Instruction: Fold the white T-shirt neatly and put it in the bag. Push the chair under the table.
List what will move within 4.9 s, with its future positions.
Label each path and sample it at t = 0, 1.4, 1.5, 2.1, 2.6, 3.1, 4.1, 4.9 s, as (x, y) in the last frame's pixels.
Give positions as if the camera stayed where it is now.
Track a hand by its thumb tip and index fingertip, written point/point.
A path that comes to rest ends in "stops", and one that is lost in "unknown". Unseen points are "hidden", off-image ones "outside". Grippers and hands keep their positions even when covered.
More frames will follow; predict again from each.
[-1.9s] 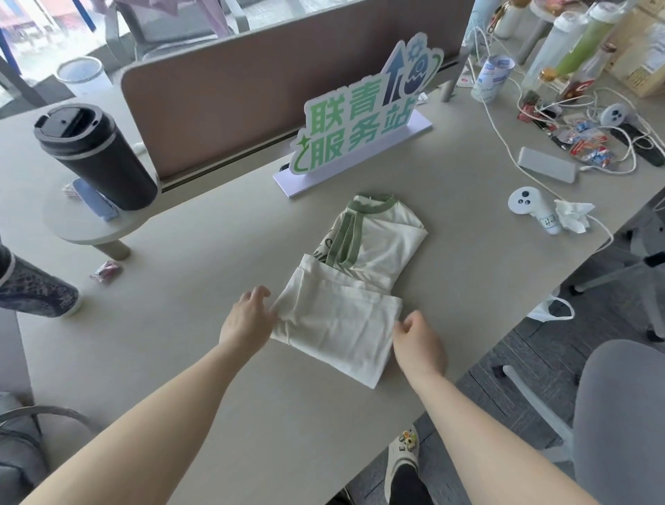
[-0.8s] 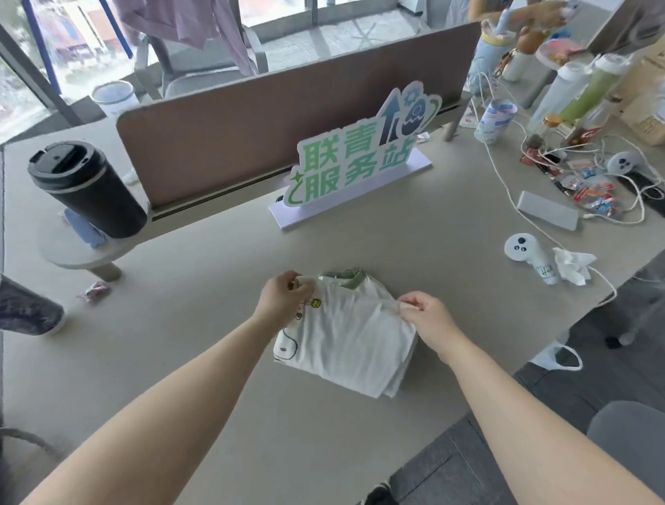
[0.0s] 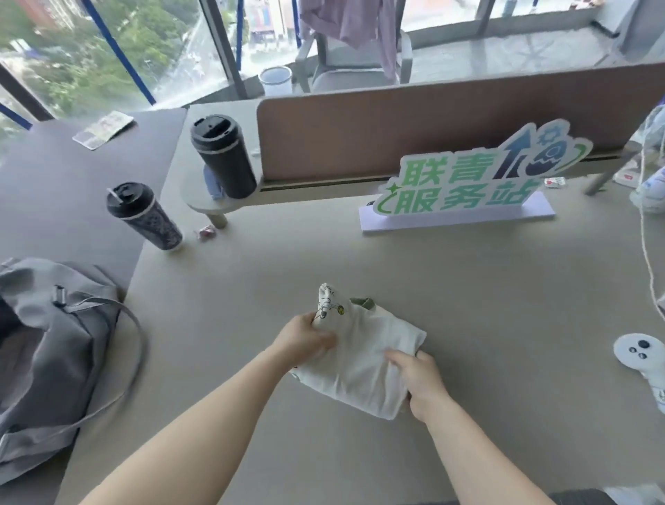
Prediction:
white T-shirt with green trim: (359, 356) (13, 371) (17, 369) outside outside stops
left hand: (333, 339)/(333, 331) outside outside outside outside unknown
right hand: (382, 355)/(384, 356) (3, 374)/(23, 358) outside/(6, 376) outside outside unknown

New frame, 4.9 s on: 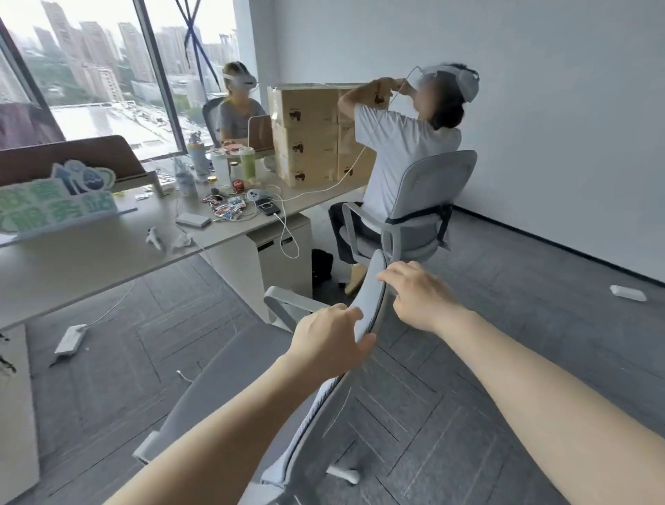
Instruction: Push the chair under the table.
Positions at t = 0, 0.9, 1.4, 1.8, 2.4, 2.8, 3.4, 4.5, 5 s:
gray office chair with white frame: (286, 411) (298, 398) (242, 395) (198, 370) (159, 342) (96, 342) (32, 330) outside outside
left hand: (373, 331)/(362, 315) (342, 331)/(317, 344) (246, 335)/(218, 349) (179, 312)/(150, 325) (105, 298)/(74, 310) (10, 309)/outside outside outside outside
right hand: (406, 292)/(378, 274) (350, 296)/(339, 293) (273, 308)/(273, 288) (217, 290)/(217, 273) (169, 264)/(174, 254) (102, 270)/(125, 261) (45, 263)/(73, 256) outside outside

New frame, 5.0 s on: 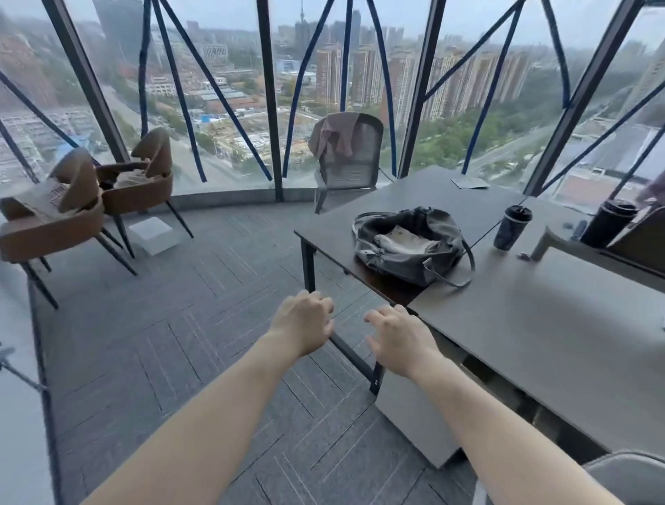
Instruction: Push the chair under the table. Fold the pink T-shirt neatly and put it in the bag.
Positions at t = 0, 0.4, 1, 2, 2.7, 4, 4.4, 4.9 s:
pink printed T-shirt: (335, 132) (335, 132) (335, 132) (335, 132) (335, 132) (333, 129) (340, 113) (346, 121)
left hand: (333, 313)/(330, 306) (297, 247)/(295, 245) (223, 187)/(223, 188) (257, 130)/(259, 131) (309, 116)/(308, 117) (341, 109)/(341, 110) (350, 100)/(354, 96) (362, 109)/(359, 111)
right hand: (369, 332)/(368, 317) (318, 251)/(319, 245) (242, 191)/(242, 188) (268, 135)/(270, 134) (320, 121)/(324, 122) (348, 113)/(347, 111) (354, 88)/(352, 88) (358, 88)/(357, 88)

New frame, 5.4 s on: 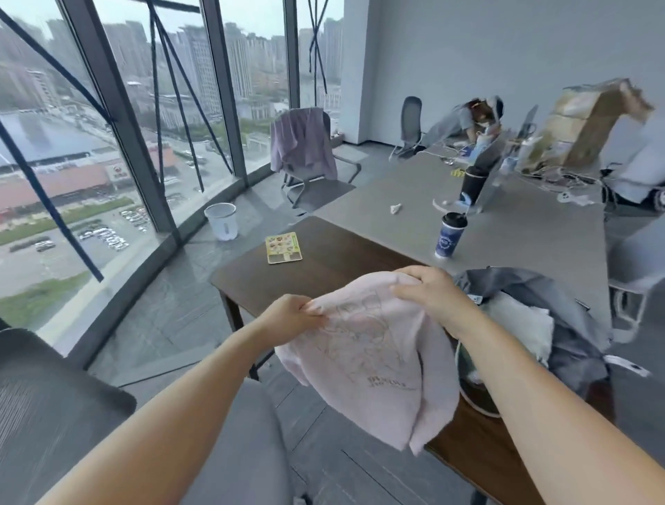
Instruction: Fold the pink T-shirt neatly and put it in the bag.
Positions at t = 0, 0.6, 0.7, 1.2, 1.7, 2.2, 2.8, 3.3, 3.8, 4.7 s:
pink printed T-shirt: (369, 354) (375, 314) (378, 306) (372, 299) (364, 320) (362, 324) (363, 317) (369, 282) (404, 241) (451, 245)
left hand: (326, 319)/(301, 320) (344, 261)/(335, 254) (346, 254)/(335, 248) (347, 243)/(349, 238) (341, 262)/(342, 262) (339, 262)/(337, 263) (328, 262)/(324, 260) (345, 214)/(346, 219) (379, 159)/(388, 152) (445, 166)/(447, 171)
right hand: (390, 289)/(390, 284) (419, 251)/(423, 249) (419, 249)/(426, 247) (407, 248)/(405, 242) (402, 270)/(400, 271) (381, 281)/(385, 285) (397, 267)/(393, 266) (417, 224)/(415, 224) (458, 171)/(455, 165) (457, 169)/(475, 181)

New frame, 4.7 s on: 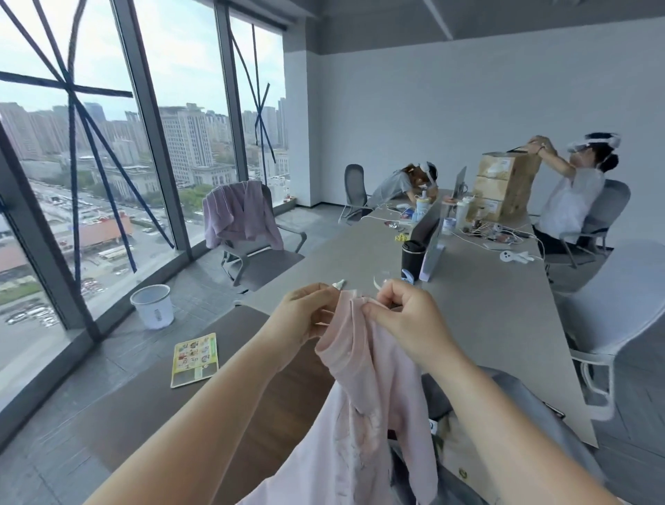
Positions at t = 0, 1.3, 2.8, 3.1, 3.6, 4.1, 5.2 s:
pink printed T-shirt: (364, 416) (370, 369) (281, 422) (279, 418) (279, 401) (274, 396) (282, 391)
left hand: (343, 293)/(345, 302) (339, 331)/(340, 335) (202, 383)/(208, 387) (227, 382)/(226, 386) (259, 395)/(262, 396) (255, 429)/(258, 425) (283, 405)/(277, 415)
right hand: (357, 300)/(385, 313) (383, 227)/(390, 234) (365, 345)/(369, 354) (354, 370)/(352, 369) (319, 411)/(316, 410) (317, 429)/(314, 435) (326, 448)/(335, 439)

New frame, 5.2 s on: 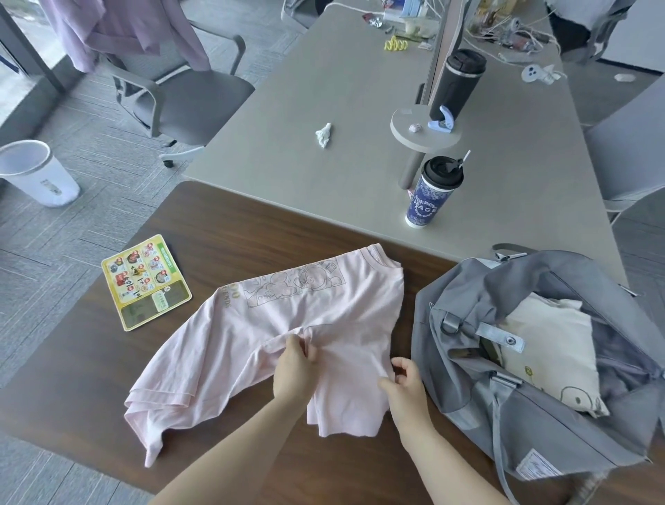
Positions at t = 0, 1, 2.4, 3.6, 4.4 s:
pink printed T-shirt: (301, 318) (301, 320) (313, 344) (267, 343) (261, 347)
left hand: (311, 339)/(305, 352) (320, 390)/(317, 388) (341, 430)/(345, 440) (129, 320)/(129, 329) (131, 351)/(123, 356)
right hand: (382, 383)/(387, 366) (371, 411)/(377, 412) (410, 441)/(421, 459) (307, 342)/(301, 338) (310, 291)/(309, 292)

